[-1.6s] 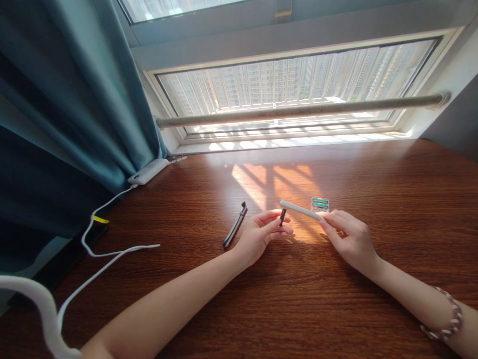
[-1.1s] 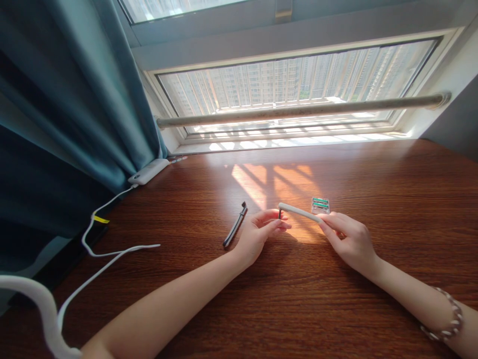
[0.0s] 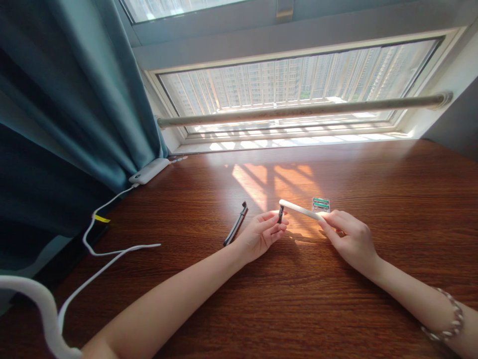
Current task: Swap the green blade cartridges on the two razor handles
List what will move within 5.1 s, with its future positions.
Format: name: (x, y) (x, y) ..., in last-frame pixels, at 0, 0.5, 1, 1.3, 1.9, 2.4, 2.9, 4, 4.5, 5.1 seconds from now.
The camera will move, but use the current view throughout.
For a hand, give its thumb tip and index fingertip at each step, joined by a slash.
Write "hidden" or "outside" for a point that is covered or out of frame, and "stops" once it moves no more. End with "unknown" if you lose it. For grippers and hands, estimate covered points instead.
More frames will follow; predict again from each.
white toothbrush: (310, 213) (309, 216) (307, 222) (306, 225) (307, 219) (308, 222) (311, 215) (306, 225) (306, 224) (307, 221)
green and black blade cartridge: (281, 213) (278, 215) (278, 216) (278, 218) (275, 217) (277, 219) (284, 224) (275, 214) (277, 215) (276, 219)

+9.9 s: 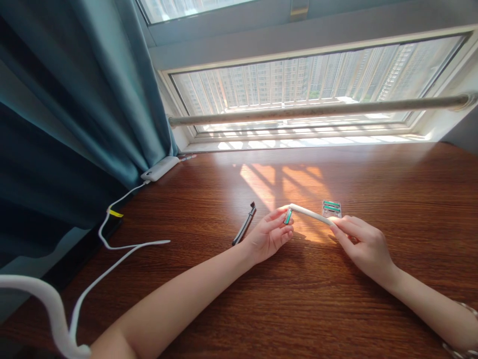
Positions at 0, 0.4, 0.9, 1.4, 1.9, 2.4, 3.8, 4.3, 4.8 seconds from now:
white toothbrush: (321, 217) (319, 224) (318, 224) (319, 224) (320, 225) (321, 221) (322, 219) (322, 220) (319, 228)

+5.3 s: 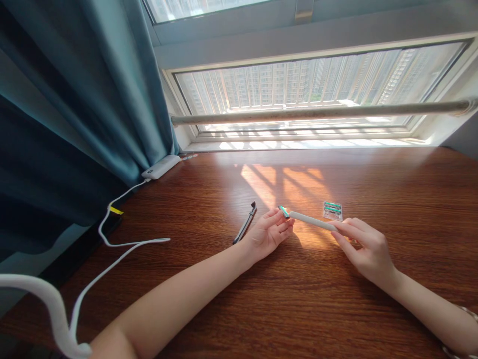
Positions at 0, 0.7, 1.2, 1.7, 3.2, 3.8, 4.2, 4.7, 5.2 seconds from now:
left hand: (282, 213)/(281, 212) (286, 217)/(286, 214) (287, 219)/(288, 218) (289, 221)/(291, 219) (290, 222)/(293, 217) (287, 219)/(289, 214) (291, 222)/(294, 220) (282, 210)/(287, 213) (281, 208)/(286, 209)

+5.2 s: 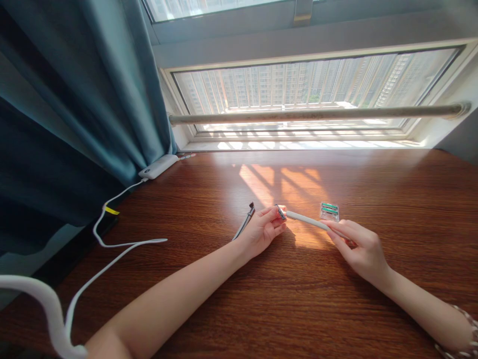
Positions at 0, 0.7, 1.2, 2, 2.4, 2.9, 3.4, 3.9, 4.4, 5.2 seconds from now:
white toothbrush: (319, 224) (317, 225) (314, 229) (317, 225) (321, 216) (315, 224) (321, 225) (332, 225) (335, 218) (335, 218)
green and black blade cartridge: (281, 212) (282, 218) (283, 218) (283, 221) (284, 219) (284, 219) (287, 222) (287, 223) (291, 223) (294, 238)
left hand: (278, 209)/(283, 209) (281, 213)/(285, 217) (283, 215)/(285, 217) (282, 215)/(286, 218) (283, 216)/(287, 219) (284, 216)/(289, 211) (287, 218)/(292, 213) (287, 220)/(291, 214) (293, 230)/(296, 213) (296, 240)/(304, 239)
right hand: (331, 235)/(324, 225) (330, 235)/(323, 225) (329, 236)/(320, 225) (329, 234)/(323, 223) (332, 230)/(324, 220) (324, 234)/(316, 224) (321, 237)/(317, 223) (335, 232)/(330, 221) (296, 218)/(288, 225) (300, 249)/(282, 235)

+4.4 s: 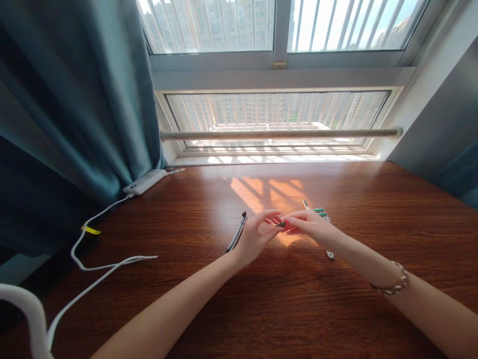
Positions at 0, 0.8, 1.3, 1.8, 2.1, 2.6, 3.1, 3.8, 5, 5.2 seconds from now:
green and black blade cartridge: (281, 224) (284, 236) (286, 227) (285, 230) (284, 228) (293, 206) (293, 206) (282, 228) (292, 214) (292, 215)
black and silver razor handle: (237, 234) (237, 234) (237, 234) (237, 234) (237, 234) (239, 234) (261, 227) (268, 235) (279, 231) (279, 231)
left hand: (283, 229)/(284, 215) (286, 238)/(292, 235) (285, 224)/(294, 226) (283, 226)/(290, 228) (284, 224)/(290, 226) (245, 224)/(240, 225) (271, 218)/(269, 221) (282, 224)/(273, 239) (290, 234)/(283, 234) (291, 235)/(288, 233)
right hand: (285, 219)/(279, 227) (290, 243)/(274, 235) (283, 241)/(280, 219) (286, 243)/(282, 220) (285, 239)/(283, 219) (293, 213)/(292, 203) (293, 214)/(293, 202) (283, 239)/(280, 219) (296, 222)/(288, 209) (296, 224)/(286, 211)

